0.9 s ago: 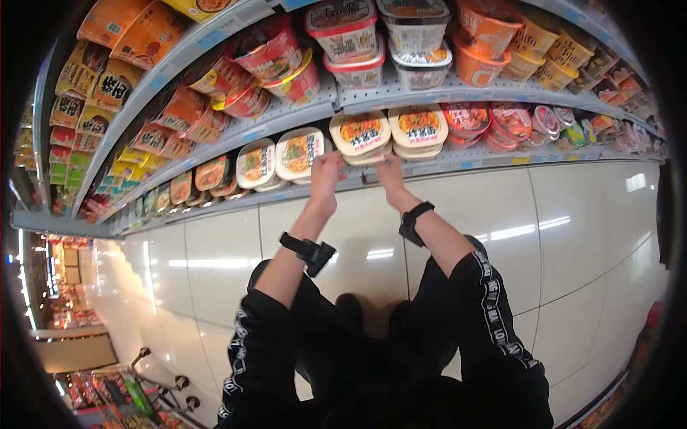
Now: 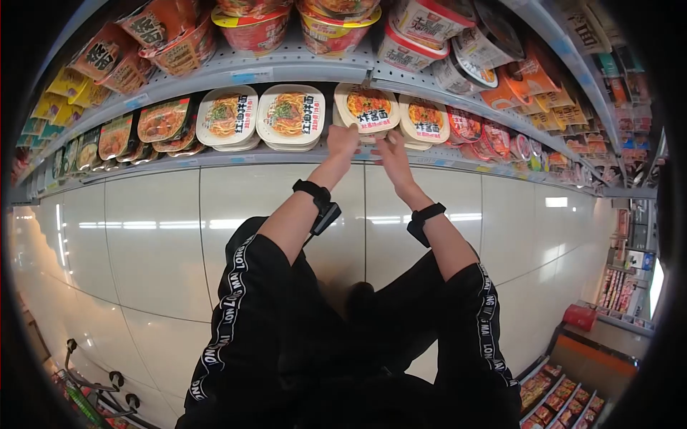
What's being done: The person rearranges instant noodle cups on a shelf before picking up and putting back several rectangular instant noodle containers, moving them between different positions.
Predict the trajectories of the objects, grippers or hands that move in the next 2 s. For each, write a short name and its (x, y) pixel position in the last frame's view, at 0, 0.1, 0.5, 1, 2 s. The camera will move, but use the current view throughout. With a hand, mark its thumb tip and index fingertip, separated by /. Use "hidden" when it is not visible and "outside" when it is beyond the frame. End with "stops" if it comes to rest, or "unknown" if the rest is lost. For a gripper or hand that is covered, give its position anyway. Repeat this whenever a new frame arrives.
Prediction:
left hand: (355, 125)/(350, 130) (355, 126)/(355, 132) (353, 132)/(351, 139) (360, 133)/(360, 138) (364, 128)/(342, 109)
right hand: (382, 136)/(388, 133) (378, 137)/(383, 132) (373, 130)/(372, 137) (376, 129)/(377, 136) (388, 129)/(389, 134)

